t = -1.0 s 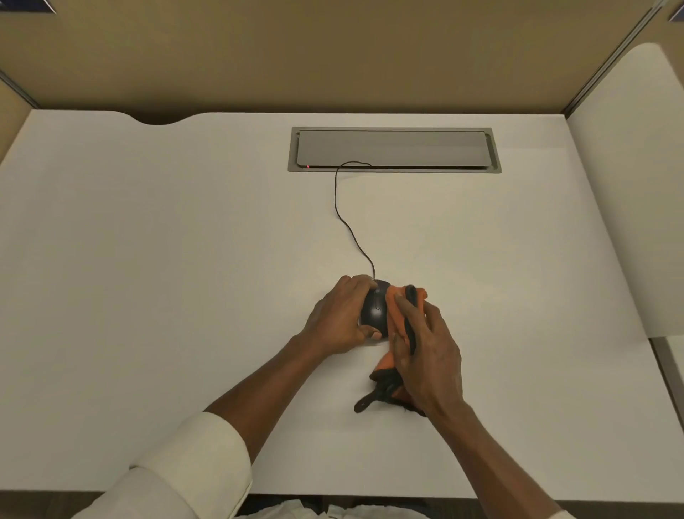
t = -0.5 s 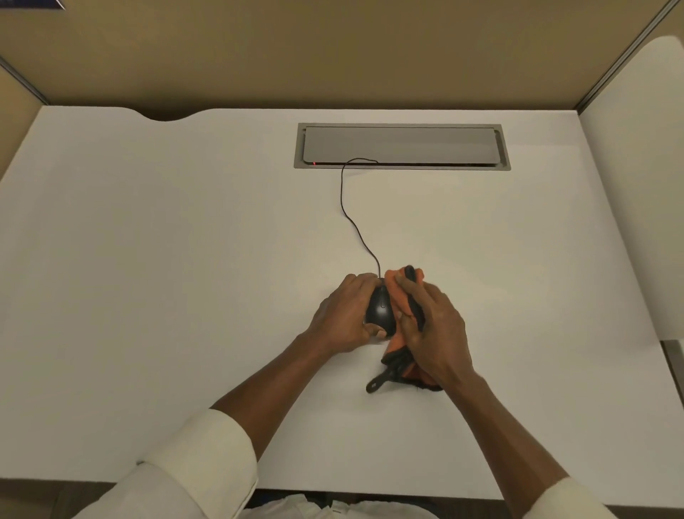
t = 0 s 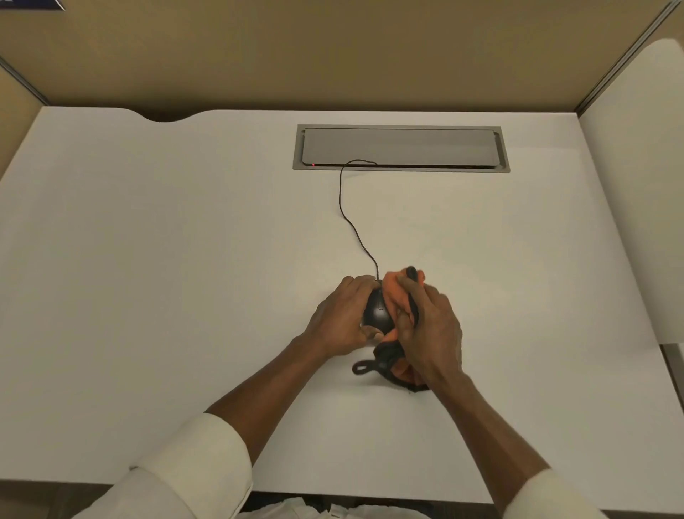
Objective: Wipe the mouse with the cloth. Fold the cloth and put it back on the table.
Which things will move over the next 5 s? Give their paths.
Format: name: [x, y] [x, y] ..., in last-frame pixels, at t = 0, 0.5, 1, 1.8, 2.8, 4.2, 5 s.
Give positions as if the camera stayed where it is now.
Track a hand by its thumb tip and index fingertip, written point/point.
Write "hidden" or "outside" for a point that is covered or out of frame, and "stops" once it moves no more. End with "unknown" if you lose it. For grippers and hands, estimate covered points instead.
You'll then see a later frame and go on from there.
orange cloth with black trim: [400, 326] [404, 338] [398, 325] [400, 312] [395, 386] [413, 385] [326, 330]
left hand: [382, 333]/[379, 288] [383, 334]/[375, 281] [382, 334]/[366, 268] [383, 335]/[363, 265] [385, 338]/[367, 269] [422, 343]/[399, 339] [240, 306]/[271, 304]
right hand: [399, 303]/[402, 275] [405, 317]/[412, 287] [398, 315]/[383, 282] [400, 298]/[381, 274] [399, 356]/[411, 318] [408, 411]/[421, 338] [358, 285]/[369, 274]

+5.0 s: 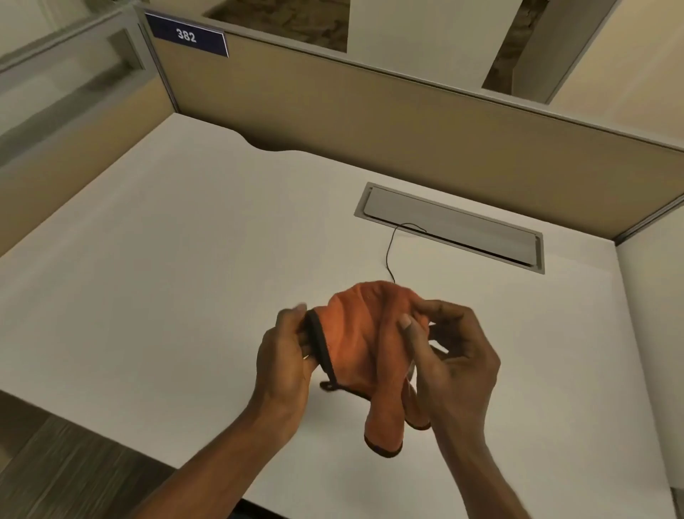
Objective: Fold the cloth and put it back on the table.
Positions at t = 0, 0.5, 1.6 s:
orange cloth with black trim: [370, 348] [277, 237] [308, 192]
left hand: [304, 307]/[327, 314] [235, 207]/[233, 201] [288, 169]/[280, 158]
right hand: [408, 318]/[422, 311] [332, 217]/[346, 198] [347, 181]/[342, 176]

